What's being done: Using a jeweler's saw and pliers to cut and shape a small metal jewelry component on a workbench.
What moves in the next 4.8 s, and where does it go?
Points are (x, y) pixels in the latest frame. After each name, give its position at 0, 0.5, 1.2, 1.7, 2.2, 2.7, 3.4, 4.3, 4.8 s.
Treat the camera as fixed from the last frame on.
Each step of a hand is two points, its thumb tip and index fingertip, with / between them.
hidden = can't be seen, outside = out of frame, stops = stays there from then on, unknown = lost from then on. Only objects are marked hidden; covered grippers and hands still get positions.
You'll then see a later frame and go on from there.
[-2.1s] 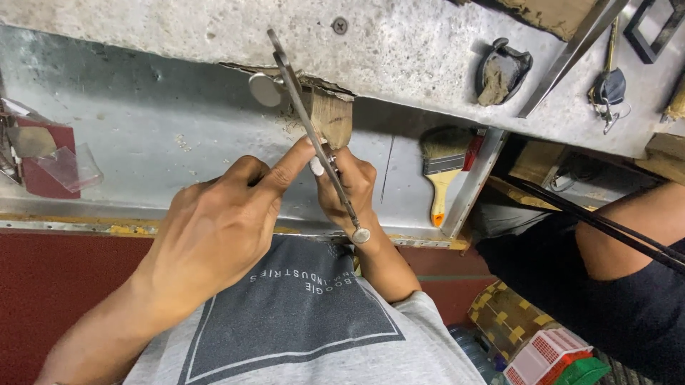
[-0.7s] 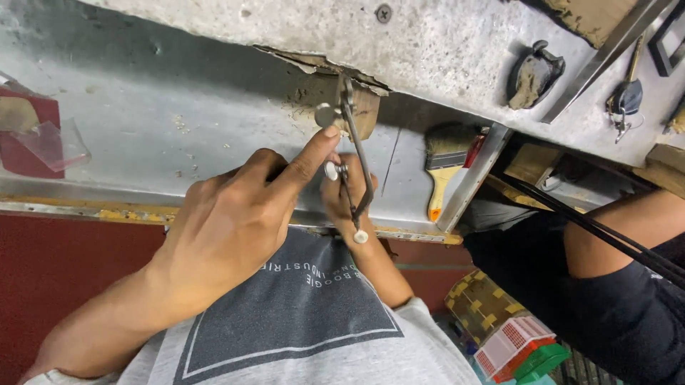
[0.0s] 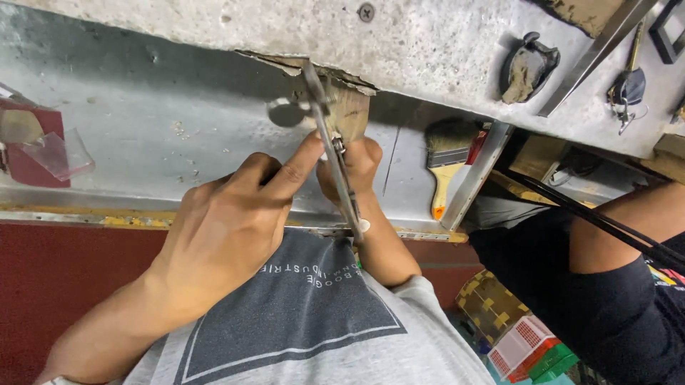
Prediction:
jeweler's saw: (333, 160) (341, 154) (351, 163) (354, 164) (356, 154) (361, 150) (351, 164) (349, 165) (343, 153)
right hand: (339, 144)/(330, 132) (344, 146)/(339, 158) (335, 161)/(330, 155) (337, 163)/(333, 168) (334, 161)/(331, 161) (334, 148)/(331, 155) (333, 162)/(330, 157) (330, 160)/(328, 161) (336, 156)/(333, 162)

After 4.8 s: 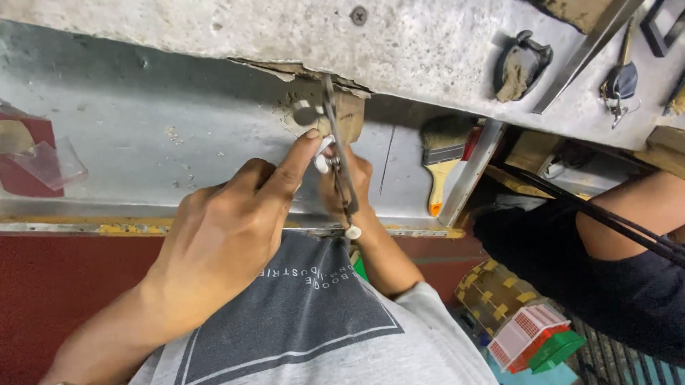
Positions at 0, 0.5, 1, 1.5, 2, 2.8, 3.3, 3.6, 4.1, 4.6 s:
jeweler's saw: (339, 155) (336, 170) (346, 161) (357, 161) (389, 149) (387, 137) (369, 156) (369, 145) (375, 141) (376, 116)
red-handled pliers: (321, 147) (296, 170) (307, 166) (322, 158) (319, 157) (310, 151) (306, 153) (307, 154) (311, 151) (316, 147)
left hand: (267, 193)/(309, 139) (270, 195)/(293, 154) (274, 201)/(301, 154) (273, 197)/(308, 143) (266, 192)/(306, 141) (278, 194)/(303, 138) (274, 192)/(299, 140) (276, 192)/(305, 140) (274, 184)/(309, 133) (273, 186)/(304, 138)
right hand: (333, 158)/(329, 164) (335, 161)/(329, 167) (328, 163)/(329, 166) (335, 159)/(334, 169) (329, 149)/(335, 168) (327, 152)/(335, 168) (323, 160)/(328, 174) (326, 163)/(335, 180) (326, 164)/(312, 163) (322, 156)/(312, 154)

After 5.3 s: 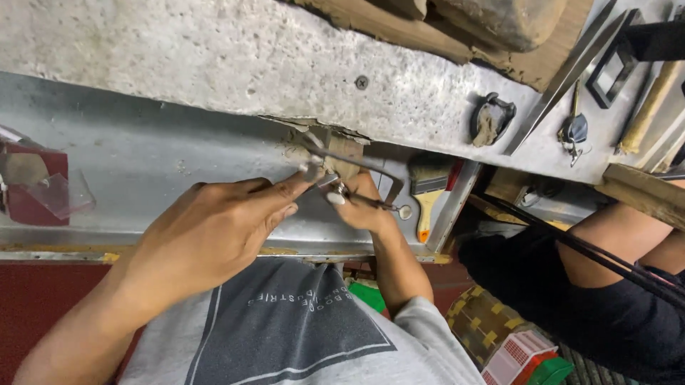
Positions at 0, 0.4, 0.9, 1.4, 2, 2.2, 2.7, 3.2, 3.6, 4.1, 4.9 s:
jeweler's saw: (361, 176) (348, 181) (337, 180) (340, 190) (346, 203) (353, 192) (354, 193) (348, 198) (349, 196) (334, 191) (333, 196)
right hand: (325, 189)/(327, 199) (337, 197)/(331, 193) (326, 180)/(345, 200) (339, 189)/(344, 202) (334, 190)/(330, 198) (331, 185)/(331, 200) (333, 186)/(334, 199) (339, 188)/(340, 197) stops

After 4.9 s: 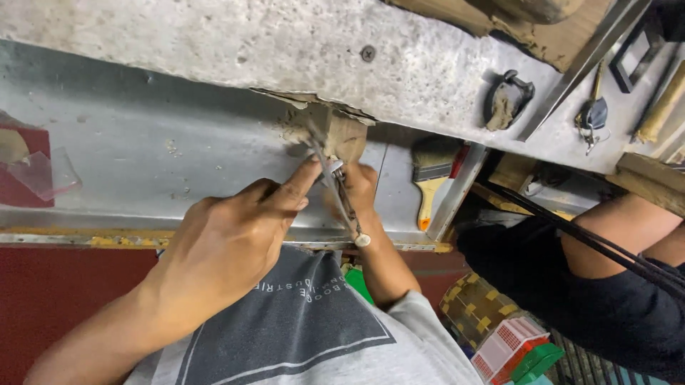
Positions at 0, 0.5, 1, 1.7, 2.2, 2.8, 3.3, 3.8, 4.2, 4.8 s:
jeweler's saw: (334, 182) (324, 178) (368, 168) (366, 170) (363, 173) (350, 174) (331, 180) (340, 188) (339, 179) (298, 188)
red-handled pliers: (327, 170) (329, 168) (316, 188) (309, 186) (318, 175) (322, 171) (326, 167) (326, 174) stops
small metal jewelry piece: hidden (344, 158) (339, 177) (339, 165) (334, 165) hidden hidden hidden hidden (343, 160)
left hand: (282, 211)/(311, 168) (282, 211)/(312, 167) (272, 224)/(312, 174) (280, 214)/(310, 168) (285, 211)/(311, 169) (283, 212)/(315, 161) (283, 210)/(317, 162) (283, 213)/(319, 156) (280, 211)/(319, 155) (277, 210)/(320, 159)
right hand: (336, 172)/(339, 179) (329, 168)/(339, 181) (330, 179)/(331, 187) (328, 174)/(337, 188) (334, 178)/(328, 178) (331, 165)/(339, 175) (335, 174)/(344, 186) (332, 180)/(330, 180) (329, 173)/(329, 179) (333, 155)/(332, 166)

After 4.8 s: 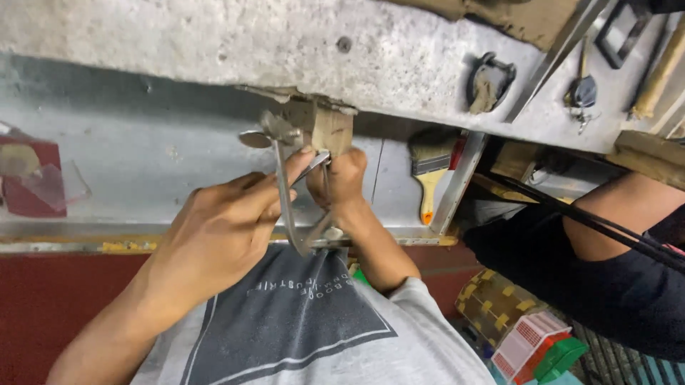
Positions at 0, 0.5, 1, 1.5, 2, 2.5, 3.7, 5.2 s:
jeweler's saw: (294, 187) (312, 175) (373, 156) (581, 190) (529, 157) (535, 158) (369, 156) (376, 161)
red-handled pliers: (310, 166) (313, 165) (279, 188) (281, 186) (272, 193) (272, 193) (256, 203) (284, 163)
small metal jewelry piece: (327, 153) (328, 154) (318, 166) (318, 164) (311, 168) (311, 167) (304, 169) (332, 156)
left hand: (268, 205)/(304, 152) (265, 206)/(301, 151) (257, 216)/(284, 170) (264, 210)/(286, 169) (264, 214)/(281, 171) (264, 214)/(281, 171) (258, 217)/(283, 170) (270, 181)/(305, 150)
right hand: (326, 153)/(325, 164) (324, 170)/(324, 177) (311, 183)/(343, 193) (448, 192)/(432, 193) (447, 178)/(415, 191) (453, 183)/(421, 197) (311, 196)/(329, 208) (315, 175)/(334, 191)

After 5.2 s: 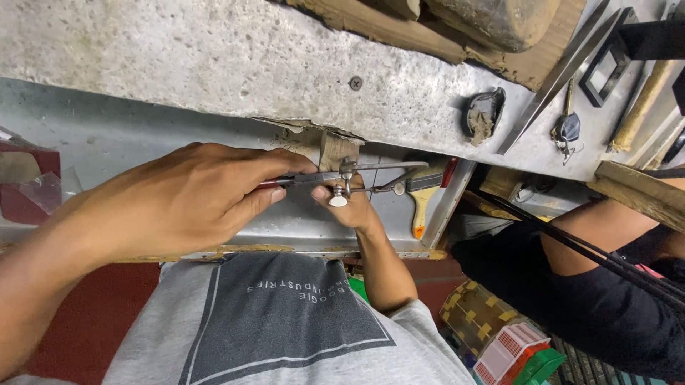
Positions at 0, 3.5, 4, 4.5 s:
jeweler's saw: (375, 176) (358, 195) (344, 208) (344, 203)
red-handled pliers: (291, 181) (307, 177) stops
left hand: (279, 198)/(311, 168) (294, 193)/(319, 165) (291, 195)/(311, 174) (288, 199)/(309, 173)
right hand: (315, 188)/(333, 204) (339, 181)/(327, 188) (341, 174)/(324, 180) (324, 183)/(327, 196)

